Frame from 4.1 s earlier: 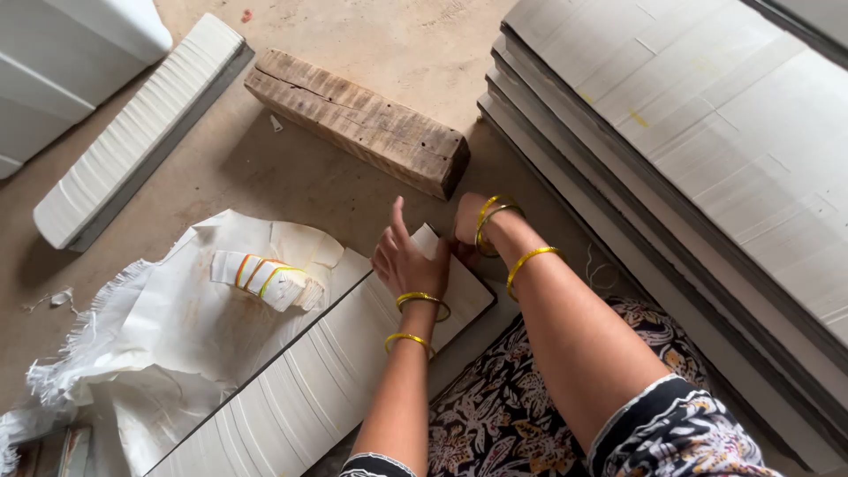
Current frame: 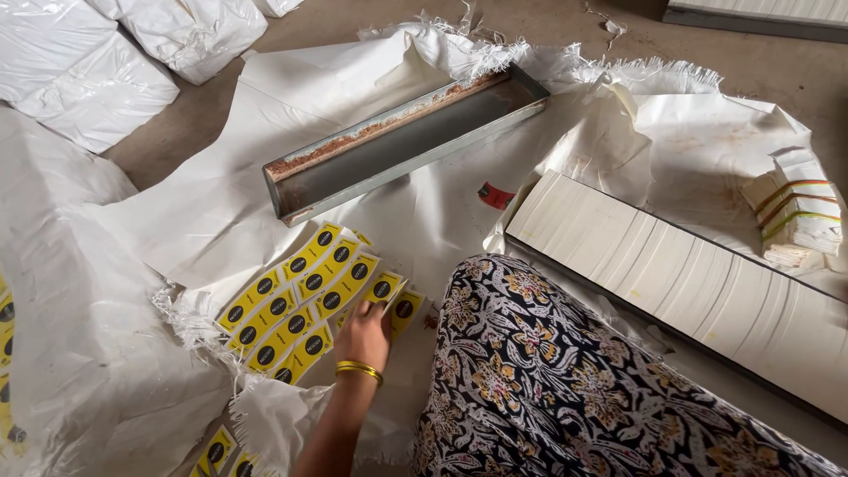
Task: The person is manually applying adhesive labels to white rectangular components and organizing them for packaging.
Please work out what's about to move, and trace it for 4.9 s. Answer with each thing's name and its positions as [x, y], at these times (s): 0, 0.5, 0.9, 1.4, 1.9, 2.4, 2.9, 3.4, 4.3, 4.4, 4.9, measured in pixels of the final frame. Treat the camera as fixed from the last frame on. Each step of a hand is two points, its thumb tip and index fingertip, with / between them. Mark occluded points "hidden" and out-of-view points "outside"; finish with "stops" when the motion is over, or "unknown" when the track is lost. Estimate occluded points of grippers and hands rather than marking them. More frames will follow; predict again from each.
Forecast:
small stack of yellow labels: [400, 313] [383, 303] [398, 323] [517, 307] [486, 334] [481, 345] [606, 298] outside outside outside outside
left hand: [379, 318]/[381, 305] [395, 322]/[396, 315] [368, 325]/[379, 300] [364, 324]/[373, 312] [395, 330]/[413, 301] [480, 352]/[476, 318] [582, 294]/[607, 286] outside outside outside outside
right hand: [770, 322]/[760, 308] [394, 295]/[395, 309] [404, 312]/[410, 313] [525, 305]/[537, 307] [516, 345]/[504, 317] [510, 348]/[502, 317] [671, 336]/[673, 311] outside outside outside outside

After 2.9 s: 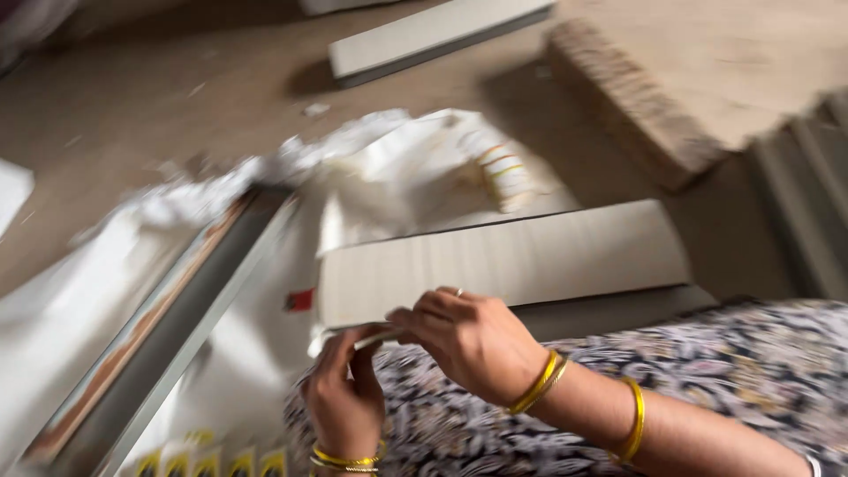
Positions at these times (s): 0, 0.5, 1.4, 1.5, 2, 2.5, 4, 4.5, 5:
small stack of yellow labels: [387, 333] [722, 236] [672, 252] [675, 250] [674, 252] [671, 249] [678, 260] [666, 260] [673, 255]
left hand: [363, 345]/[373, 328] [691, 219]/[674, 163] [696, 230]/[656, 161] [701, 232]/[657, 164] [699, 231]/[651, 156] [702, 234]/[647, 157] [700, 228]/[653, 159] [695, 238]/[648, 160] [693, 237]/[647, 161]
right hand: [414, 342]/[404, 324] [730, 204]/[738, 199] [683, 222]/[686, 219] [679, 218]/[685, 218] [674, 219]/[679, 218] [696, 260]/[690, 236] [675, 230]/[698, 232] [678, 259]/[690, 257] [679, 267]/[708, 258]

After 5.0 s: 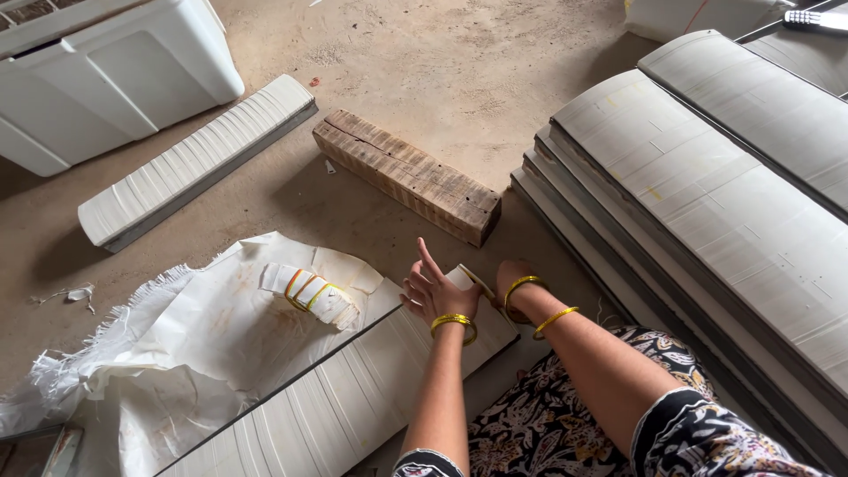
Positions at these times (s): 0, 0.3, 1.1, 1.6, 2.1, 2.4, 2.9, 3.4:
rubber-banded bundle of red and white paper: [309, 293] [309, 293] [309, 293] [309, 293] [296, 300] [403, 252] [461, 267] [475, 266]
left hand: [482, 288]/[415, 241] [486, 281]/[415, 240] [479, 279]/[412, 240] [347, 285]/[291, 284] [293, 270]/[254, 254] [408, 235]/[380, 188] [457, 269]/[462, 242] [486, 287]/[479, 244]
right hand: [492, 306]/[509, 286] [496, 295]/[501, 287] [468, 276]/[488, 265] [478, 228]/[483, 226] [502, 202]/[496, 205] [521, 186]/[513, 187] [535, 178]/[526, 178] [536, 183]/[526, 184]

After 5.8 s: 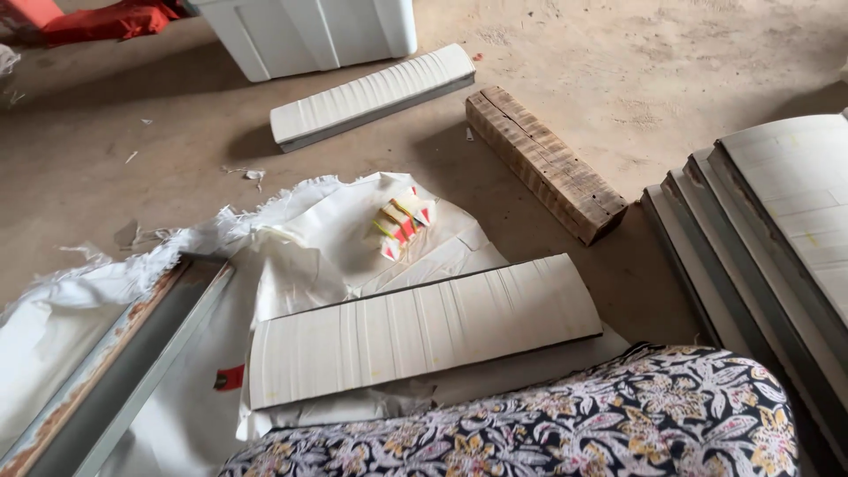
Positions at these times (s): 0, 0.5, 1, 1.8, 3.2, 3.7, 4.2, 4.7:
metal tray packed with white paper blanks: [424, 331] [424, 331] [424, 331] [424, 331] [422, 318] [429, 302] [429, 306] [446, 333]

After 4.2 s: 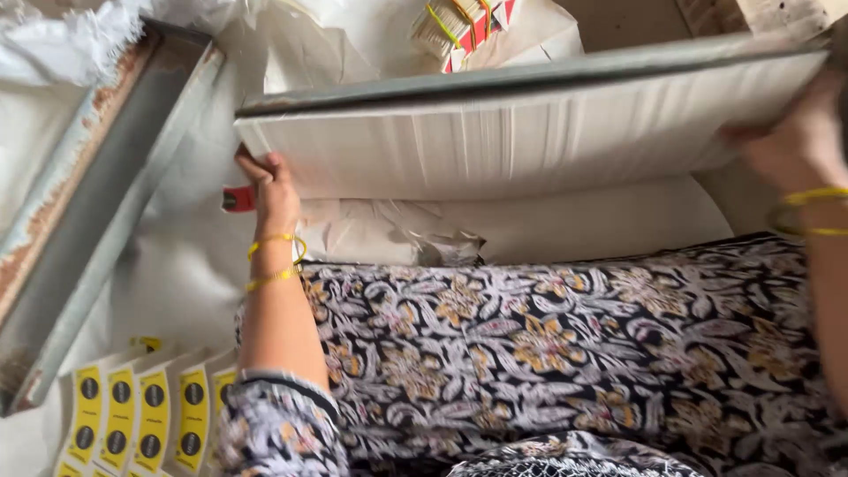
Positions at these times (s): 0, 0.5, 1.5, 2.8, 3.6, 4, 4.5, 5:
metal tray packed with white paper blanks: [530, 130] [531, 168] [531, 163] [528, 148] [508, 168] [521, 161] [536, 155] [531, 155]
left hand: [260, 148]/[239, 133] [302, 146]/[282, 150] [286, 146]/[291, 123] [306, 110]/[320, 111] [337, 131]/[313, 113] [346, 130]/[321, 101] [342, 118]/[309, 97] [482, 117]/[460, 71]
right hand: [732, 131]/[794, 91] [715, 158]/[763, 140] [620, 94]/[614, 78] [348, 95]/[354, 90] [719, 130]/[720, 129] [718, 128]/[724, 142] [735, 134]/[734, 133] [721, 163]/[721, 167]

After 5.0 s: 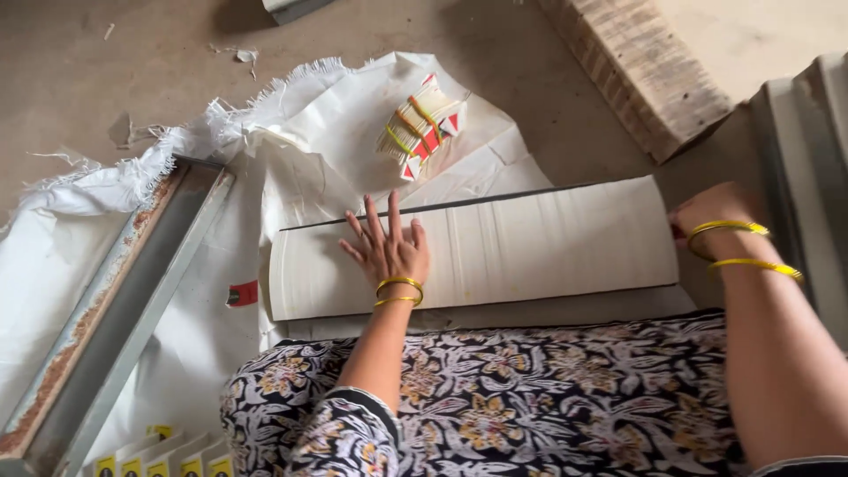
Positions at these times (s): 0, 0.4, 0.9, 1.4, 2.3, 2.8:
left hand: [418, 226]/[392, 193] [503, 217]/[489, 170] [582, 220]/[576, 169] [643, 212]/[639, 160] [656, 205]/[642, 141] [642, 215]/[614, 141]
right hand: [673, 229]/[677, 231] [671, 228]/[679, 222] [655, 228]/[662, 224] [667, 222]/[650, 220] [650, 227]/[640, 218] [629, 205]/[636, 200]

